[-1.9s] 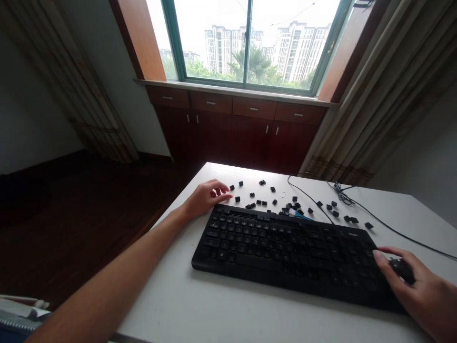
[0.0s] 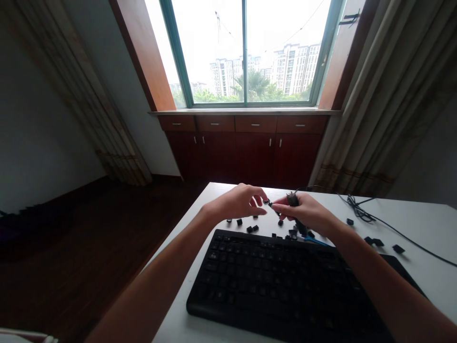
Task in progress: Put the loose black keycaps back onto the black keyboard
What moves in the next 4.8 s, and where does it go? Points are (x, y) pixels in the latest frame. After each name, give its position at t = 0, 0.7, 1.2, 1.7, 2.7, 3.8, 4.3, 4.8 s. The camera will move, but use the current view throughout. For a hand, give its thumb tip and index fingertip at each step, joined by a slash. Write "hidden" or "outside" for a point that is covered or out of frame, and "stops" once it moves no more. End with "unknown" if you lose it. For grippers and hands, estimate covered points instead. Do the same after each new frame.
black multi-tool: (296, 212) (302, 213) (307, 212) (298, 204) (296, 214) (279, 216) (278, 221) (275, 218)
black keycap: (271, 204) (280, 208) (281, 207) (281, 209) (273, 215) hidden hidden hidden
black keycap: hidden (274, 201) (273, 207) (270, 218) hidden (242, 223) stops
left hand: (267, 215)/(268, 205) (277, 206)/(277, 202) (273, 211)/(277, 208) (270, 221)/(271, 219) (272, 221)/(276, 210) (236, 241)/(240, 239) (239, 239)/(241, 237) (234, 240)/(242, 237)
right hand: (272, 206)/(272, 210) (281, 205)/(277, 203) (285, 209)/(277, 200) (288, 218)/(279, 210) (276, 219)/(273, 214) (257, 208)/(263, 224) (258, 223)/(258, 216) (256, 222)/(255, 211)

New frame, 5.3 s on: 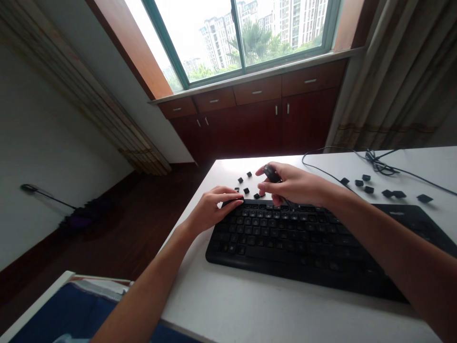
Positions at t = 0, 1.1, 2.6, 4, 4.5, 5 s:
black multi-tool: (275, 178) (275, 177) (279, 171) (232, 183) (243, 158) (276, 170)
left hand: (241, 204)/(246, 196) (238, 208)/(245, 205) (233, 195)/(239, 194) (225, 186)/(232, 190) (228, 185)/(234, 190) (231, 187)/(234, 192)
right hand: (259, 189)/(256, 177) (259, 186)/(256, 179) (254, 165)/(272, 177) (211, 184)/(231, 199) (223, 162)/(245, 171) (274, 190)/(275, 182)

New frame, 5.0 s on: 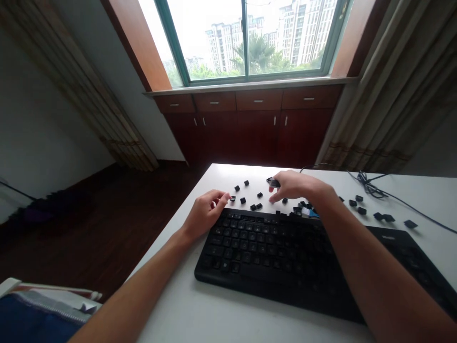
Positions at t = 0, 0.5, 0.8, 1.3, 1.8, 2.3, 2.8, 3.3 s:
black multi-tool: (276, 183) (253, 190) (254, 189) (256, 191) (254, 190) (247, 198) (248, 203) (244, 205)
black keycap: hidden hidden hidden (243, 205) (240, 209) (237, 213) stops
left hand: (229, 196)/(231, 201) (239, 208)/(237, 199) (242, 213)/(238, 206) (240, 211)/(242, 206) (242, 214)/(245, 209) (234, 207)/(237, 202) stops
right hand: (273, 203)/(273, 195) (250, 208)/(252, 203) (243, 205)/(249, 205) (250, 207)/(252, 209) (250, 211)/(245, 206) (247, 217)/(247, 212) (246, 219)/(251, 215) (244, 221)/(248, 213)

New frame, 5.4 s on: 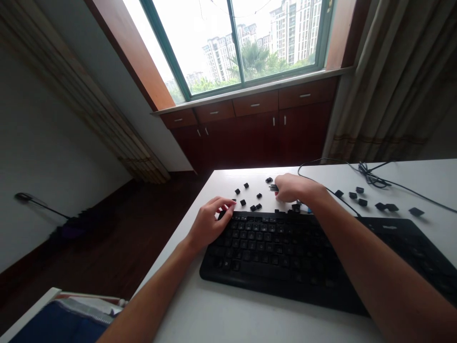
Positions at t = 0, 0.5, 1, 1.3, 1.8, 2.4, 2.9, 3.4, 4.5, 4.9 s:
black multi-tool: (274, 188) (251, 192) (251, 192) (250, 192) (248, 189) (250, 197) (248, 202) stops
left hand: (234, 208)/(237, 206) (241, 217)/(241, 207) (239, 216)/(244, 205) (239, 215)/(242, 208) (235, 207)/(237, 199) (236, 207)/(239, 206) (239, 211)/(240, 207) (240, 212)/(242, 208) (242, 215)/(244, 211) (243, 215)/(244, 212)
right hand: (276, 201)/(277, 198) (245, 211)/(240, 209) (245, 211)/(240, 209) (244, 212)/(241, 208) (241, 208)/(241, 200) (253, 217)/(254, 211) (254, 223)/(254, 213) stops

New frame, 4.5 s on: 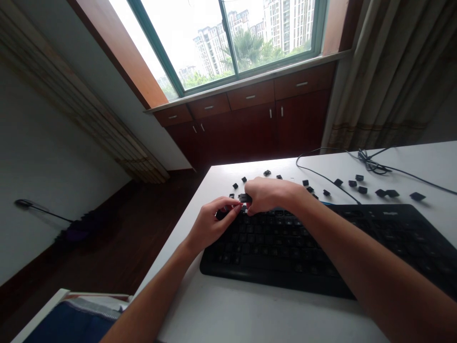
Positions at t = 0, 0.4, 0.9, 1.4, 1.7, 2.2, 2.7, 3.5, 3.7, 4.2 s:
black multi-tool: (245, 198) (244, 198) (235, 174) (237, 188) (239, 187) (236, 195) (254, 167) (253, 179) (249, 181) (250, 182)
left hand: (240, 209)/(242, 205) (241, 209)/(242, 206) (236, 204)/(238, 200) (228, 197)/(229, 192) (227, 198)/(229, 193) (228, 198)/(229, 192) (228, 196)/(230, 193) (235, 202)/(234, 194) (236, 206)/(233, 195) (232, 204)/(234, 194)
right hand: (251, 216)/(252, 207) (251, 216)/(251, 207) (214, 186)/(236, 191) (218, 196)/(237, 205) (221, 193)/(238, 203) (216, 204)/(236, 214) (240, 169)/(246, 176) (242, 193)/(244, 190) (232, 198)/(229, 196) (236, 198)/(228, 195)

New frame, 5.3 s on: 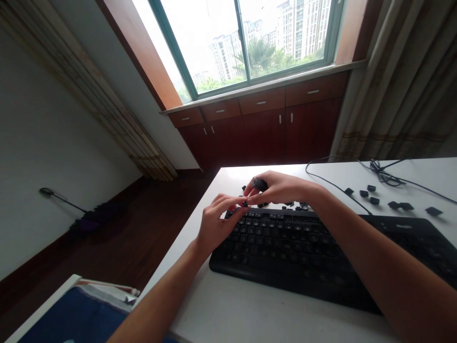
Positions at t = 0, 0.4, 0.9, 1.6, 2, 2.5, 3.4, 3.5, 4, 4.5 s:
black multi-tool: (261, 185) (252, 189) (258, 188) (285, 195) (290, 195) (306, 190) (297, 193) (296, 194) (293, 194) (292, 200)
black keycap: (245, 204) hidden hidden hidden hidden (290, 209) (285, 211) (284, 210) (284, 210) (284, 215)
left hand: (245, 209)/(248, 200) (244, 208)/(240, 203) (247, 210)/(242, 204) (247, 212)/(249, 207) (274, 212)/(278, 204) (286, 219)/(288, 210) (283, 216)/(288, 209) (283, 215)/(287, 208) (280, 214)/(285, 208) (280, 215)/(289, 211)
right hand: (249, 204)/(247, 199) (242, 210)/(242, 201) (253, 206)/(258, 203) (286, 219)/(288, 210) (289, 218)/(292, 211) (298, 213)/(290, 210) (291, 215)/(285, 210) (291, 217)/(288, 211) (292, 214)/(291, 209) (291, 218)/(299, 212)

